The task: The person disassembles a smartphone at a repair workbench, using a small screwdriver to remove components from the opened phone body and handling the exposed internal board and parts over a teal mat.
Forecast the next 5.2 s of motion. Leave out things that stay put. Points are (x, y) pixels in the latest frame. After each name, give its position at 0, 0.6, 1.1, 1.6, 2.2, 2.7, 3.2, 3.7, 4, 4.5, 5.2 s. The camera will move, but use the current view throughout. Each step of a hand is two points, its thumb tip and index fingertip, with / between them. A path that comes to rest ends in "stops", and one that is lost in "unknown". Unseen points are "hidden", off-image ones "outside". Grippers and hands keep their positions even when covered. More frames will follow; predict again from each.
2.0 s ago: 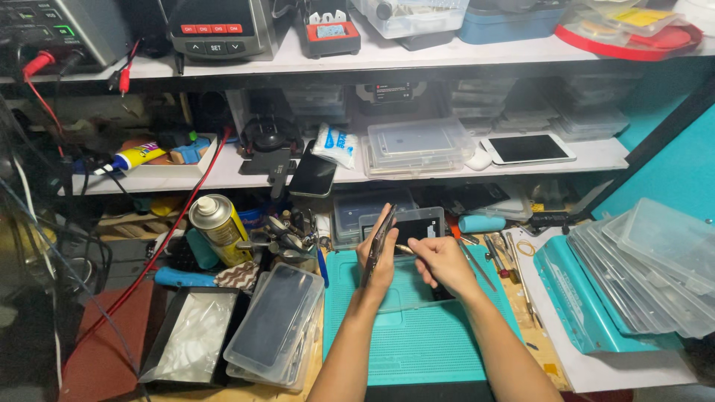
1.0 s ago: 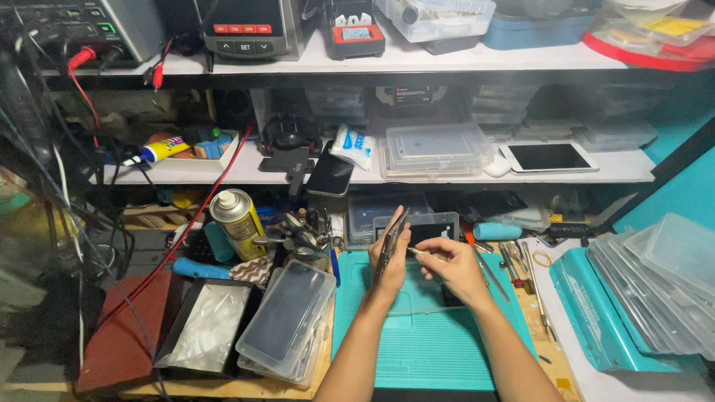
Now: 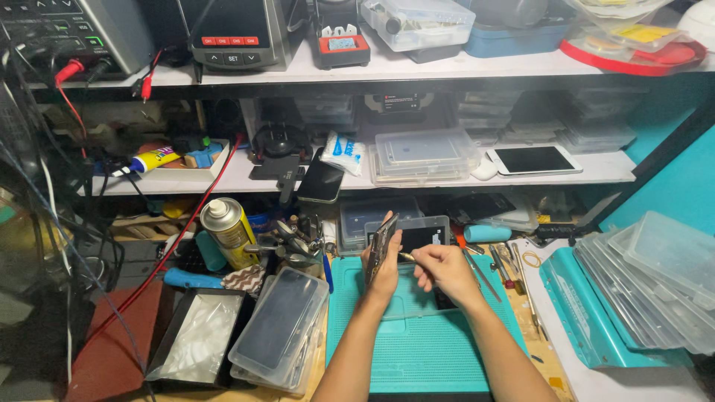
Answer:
opened smartphone with exposed board: (381, 248) (382, 247) (365, 239) (335, 239) (352, 239) (352, 247) (350, 253) (385, 267) (367, 263) (375, 261) (372, 250)
small gold precision screwdriver: (422, 261) (423, 258) (422, 260) (436, 241) (439, 235) (434, 251) (424, 259) stops
left hand: (398, 234)/(392, 215) (400, 231)/(394, 213) (386, 226)/(383, 205) (360, 225)/(358, 203) (390, 239)/(384, 208) (394, 244)/(382, 217) (391, 247)/(379, 219) (394, 252)/(393, 227) (390, 249)/(383, 224) (389, 251)/(388, 238) (389, 249)/(388, 251)
right hand: (414, 252)/(410, 262) (411, 257)/(408, 250) (412, 261)/(410, 255) (439, 244)/(434, 234) (432, 237)/(429, 243) (436, 253)/(437, 250) (419, 258)/(417, 250) (422, 254)/(415, 255) (412, 257)/(409, 258) (412, 254)/(410, 256) (408, 259)/(407, 254)

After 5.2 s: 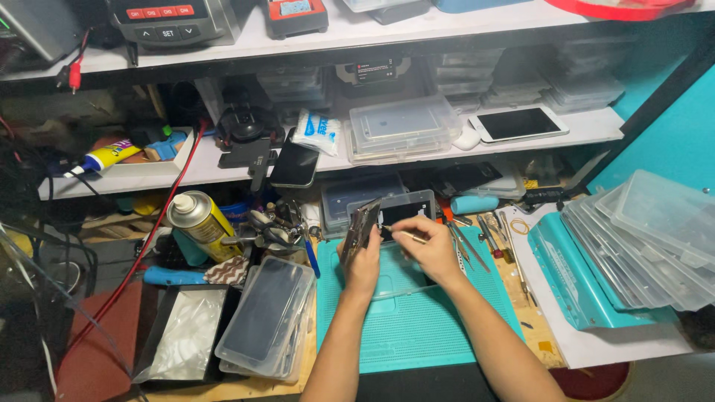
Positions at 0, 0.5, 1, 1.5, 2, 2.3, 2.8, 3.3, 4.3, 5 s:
opened smartphone with exposed board: (360, 229) (362, 215) (361, 210) (364, 212) (359, 214) (357, 224) (338, 232) (342, 214) (325, 229) (362, 245)
small gold precision screwdriver: (409, 234) (411, 231) (411, 232) (412, 231) (410, 233) (412, 229) (419, 216) (425, 209) (411, 237) (408, 236)
left hand: (377, 227)/(377, 229) (379, 227)/(377, 221) (381, 227)/(380, 233) (380, 228)/(380, 230) (379, 227)/(377, 220) (376, 225)/(381, 227) (367, 212)/(377, 217) (377, 222)/(385, 214) (364, 218)/(359, 196) (380, 226)/(373, 202)
right hand: (397, 236)/(396, 231) (402, 228)/(403, 241) (404, 231)/(401, 231) (404, 231)/(402, 225) (401, 233)/(399, 224) (406, 230)/(406, 224) (420, 217)/(415, 211) (419, 217)/(420, 218) (404, 237)/(403, 230) (402, 234)/(398, 237)

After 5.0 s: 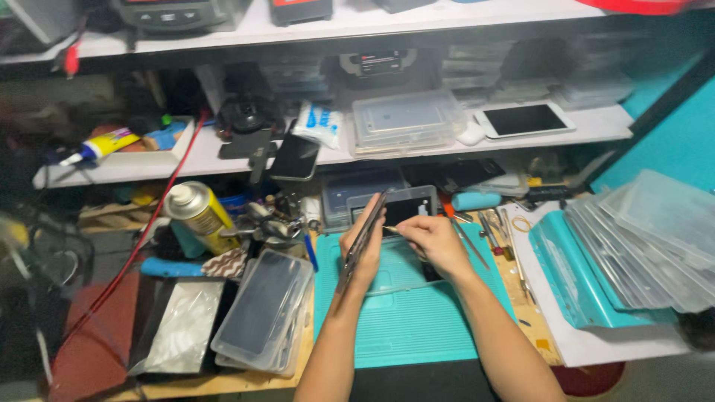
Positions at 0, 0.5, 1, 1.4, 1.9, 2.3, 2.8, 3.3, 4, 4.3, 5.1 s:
opened smartphone with exposed board: (362, 239) (342, 235) (339, 236) (348, 234) (354, 233) (351, 227) (352, 226) (352, 227) (357, 230) (357, 230) (319, 225)
left hand: (381, 221)/(374, 196) (370, 219)/(363, 195) (367, 219)/(360, 194) (374, 216)/(367, 192) (379, 214)/(372, 191) (376, 214)/(373, 192) (376, 213)/(373, 190) (376, 212)/(374, 191) (380, 213)/(374, 189) (378, 214)/(374, 193) (355, 209)/(356, 193)
right hand: (402, 229)/(398, 232) (387, 231)/(385, 230) (389, 227)/(388, 237) (395, 228)/(394, 230) (400, 227)/(401, 232) (401, 225)/(401, 238) (398, 230)/(397, 226) (401, 225)/(398, 229) (401, 226)/(399, 230) (400, 226)/(398, 231) (404, 226)/(407, 221)

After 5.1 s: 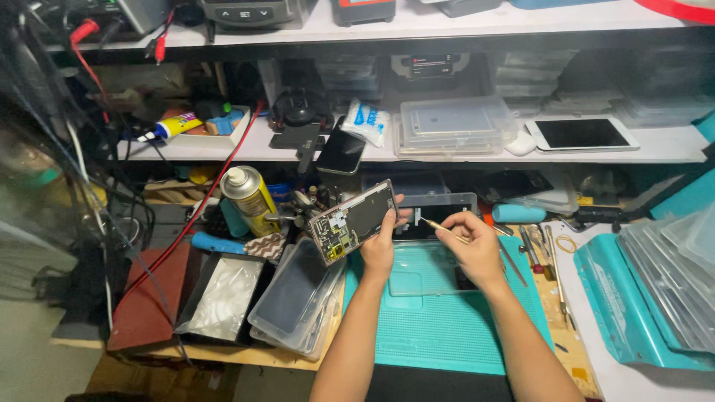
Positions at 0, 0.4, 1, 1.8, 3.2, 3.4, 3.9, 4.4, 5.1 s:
opened smartphone with exposed board: (354, 221) (351, 220) (360, 217) (372, 221) (400, 235) (405, 236) (406, 231) stops
small gold precision screwdriver: (447, 231) (457, 220) (471, 220) (446, 231) stops
left hand: (390, 209)/(393, 193) (393, 218)/(398, 207) (403, 217)/(400, 195) (410, 221)/(407, 200) (416, 225)/(413, 203) (420, 226)/(418, 202) (421, 225)/(417, 201) (420, 221)/(421, 217) (420, 221)/(416, 197)
right hand: (438, 232)/(442, 227) (452, 220)/(452, 218) (460, 221)/(460, 218) (442, 233)/(445, 229) (441, 231)/(441, 233) (446, 228)/(446, 237) stops

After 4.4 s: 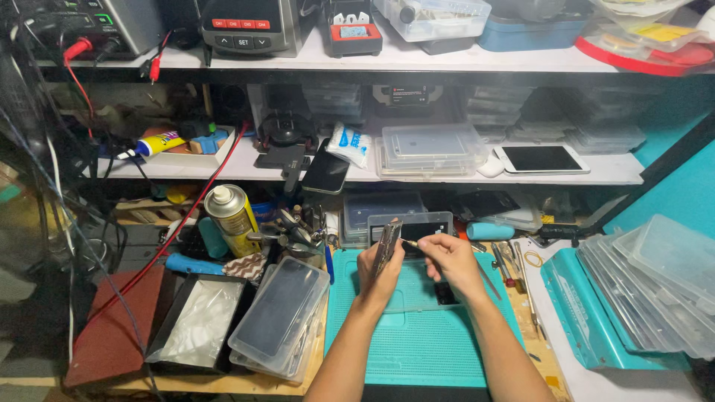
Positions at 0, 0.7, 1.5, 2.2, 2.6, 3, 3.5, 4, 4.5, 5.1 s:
opened smartphone with exposed board: (385, 246) (387, 247) (385, 249) (379, 252) (378, 251) (380, 251) (383, 247) (380, 246) (339, 235) (348, 270)
small gold precision screwdriver: (426, 247) (426, 249) (426, 248) (421, 251) (422, 249) (421, 250) (426, 249) (425, 247) (446, 236) (392, 264)
left hand: (399, 239)/(400, 236) (399, 240)/(395, 217) (399, 240)/(394, 217) (397, 243)/(393, 221) (396, 243)/(393, 221) (398, 242)/(394, 221) (399, 243)/(395, 221) (399, 242)/(396, 226) (382, 251)/(376, 221) (382, 274)/(366, 246)
right hand: (423, 244)/(421, 250) (425, 243)/(423, 250) (419, 249)/(418, 244) (419, 243)/(417, 253) (415, 247)/(413, 243) (418, 246)/(414, 246) (418, 246)/(417, 247) (422, 249)/(419, 245) (443, 239)/(440, 228) (387, 270)/(383, 261)

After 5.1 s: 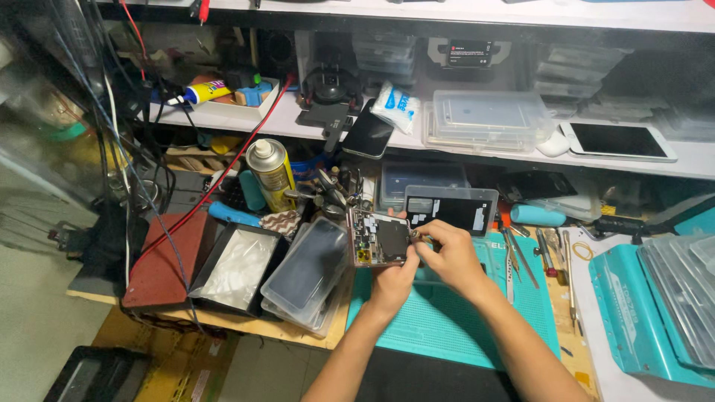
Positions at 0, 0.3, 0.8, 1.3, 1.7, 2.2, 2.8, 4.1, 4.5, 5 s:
opened smartphone with exposed board: (380, 238) (385, 235) (400, 226) (394, 187) (409, 190) (373, 198) (382, 200) (409, 222) (411, 219) (406, 212)
small gold precision screwdriver: (425, 237) (428, 236) (430, 233) (470, 239) (499, 232) (461, 223) (457, 228) stops
left hand: (413, 246)/(400, 215) (415, 247)/(405, 218) (425, 246)/(419, 217) (424, 221)/(426, 191) (445, 223)/(444, 205) (416, 208)/(411, 193) (423, 213)/(418, 197) (430, 216)/(429, 201) (430, 216)/(425, 198) (428, 216)/(420, 200)
right hand: (419, 242)/(416, 233) (417, 242)/(417, 234) (423, 243)/(428, 241) (460, 247)/(469, 242) (513, 213)/(493, 225) (451, 223)/(449, 213) (448, 225)/(447, 216) (454, 220)/(450, 222) (457, 216)/(450, 225) (451, 223)/(447, 222)

